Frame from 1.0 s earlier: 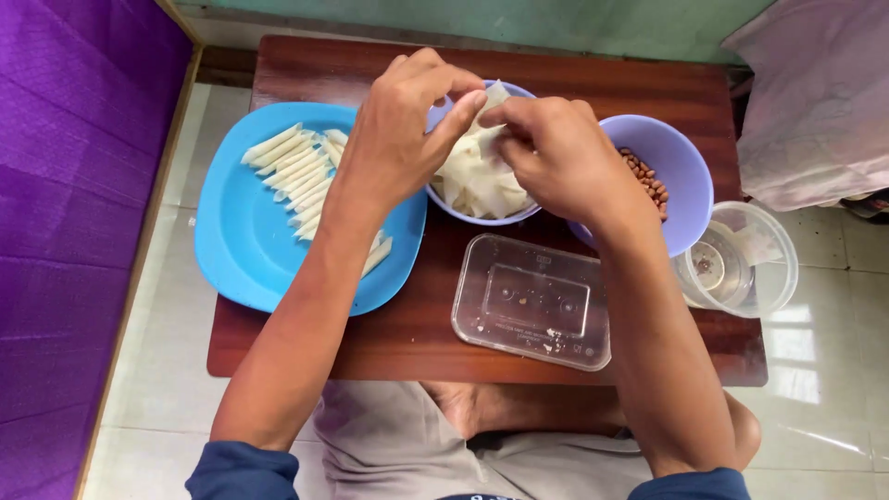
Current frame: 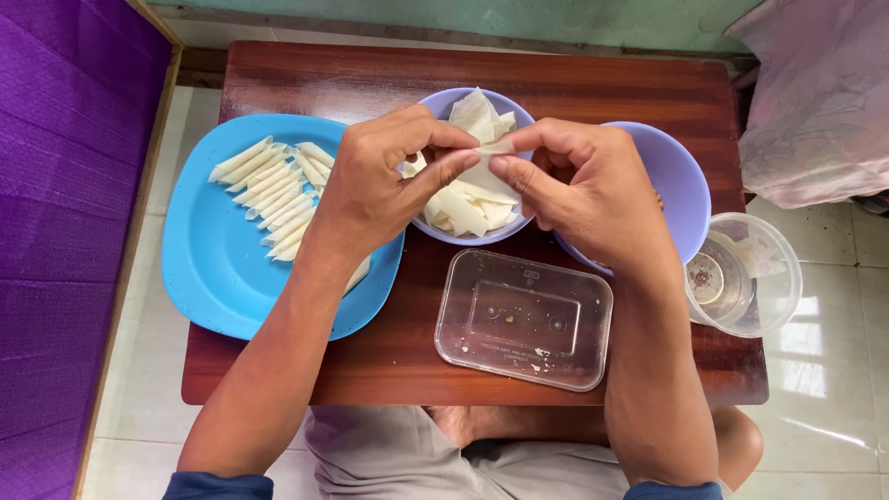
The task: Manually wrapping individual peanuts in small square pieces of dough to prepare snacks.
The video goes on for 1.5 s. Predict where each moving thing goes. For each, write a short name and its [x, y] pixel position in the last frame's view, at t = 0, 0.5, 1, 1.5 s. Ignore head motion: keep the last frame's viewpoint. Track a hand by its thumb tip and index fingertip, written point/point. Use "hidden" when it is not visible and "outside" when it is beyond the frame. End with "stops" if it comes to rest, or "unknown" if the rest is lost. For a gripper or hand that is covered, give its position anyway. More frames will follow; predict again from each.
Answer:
left hand: [475, 161]/[473, 151] [455, 147]/[463, 103] [465, 176]/[463, 166] [471, 190]/[457, 175]
right hand: [501, 170]/[497, 165] [493, 172]/[488, 154] [481, 168]/[478, 159] [482, 165]/[498, 129]

